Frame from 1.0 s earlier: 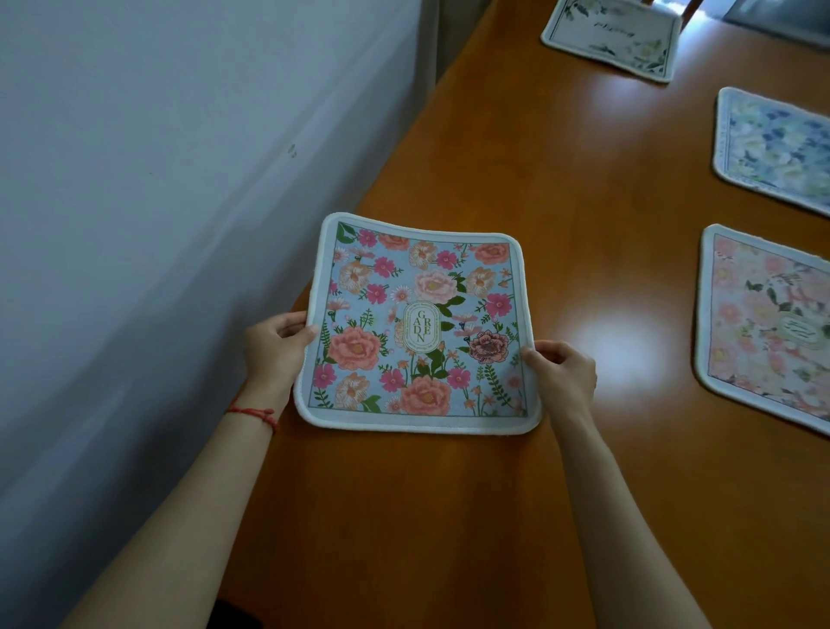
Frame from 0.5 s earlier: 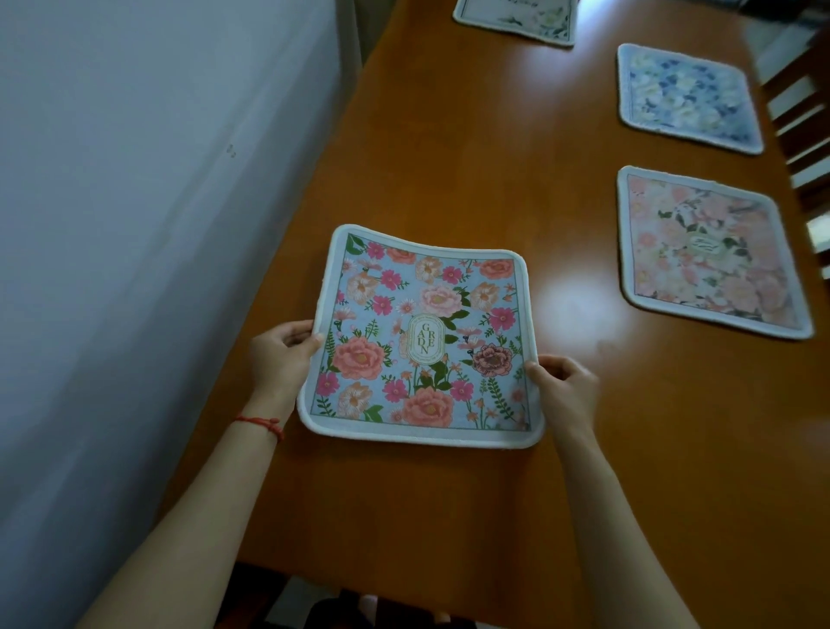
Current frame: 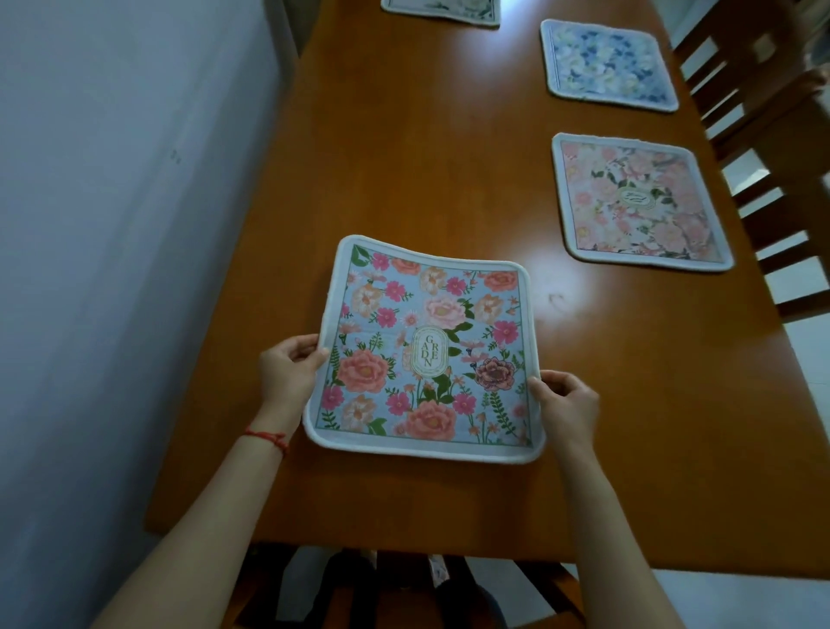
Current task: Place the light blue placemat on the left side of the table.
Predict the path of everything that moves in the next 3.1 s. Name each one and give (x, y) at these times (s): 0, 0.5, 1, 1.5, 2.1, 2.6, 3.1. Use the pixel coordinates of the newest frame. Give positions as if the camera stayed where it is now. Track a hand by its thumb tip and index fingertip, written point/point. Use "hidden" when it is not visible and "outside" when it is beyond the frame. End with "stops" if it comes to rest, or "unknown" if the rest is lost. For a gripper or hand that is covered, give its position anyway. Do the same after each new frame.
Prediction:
light blue placemat with pink roses: (428, 351) (417, 372) (417, 374) (418, 389) (430, 386) stops
left hand: (325, 348)/(322, 339) (313, 374)/(307, 363) (314, 364)/(307, 348) (314, 379)/(307, 363) (328, 373)/(323, 357) stops
right hand: (530, 376)/(531, 376) (516, 401)/(520, 400) (517, 375)/(521, 369) (518, 393)/(521, 385) (530, 391)/(533, 382) stops

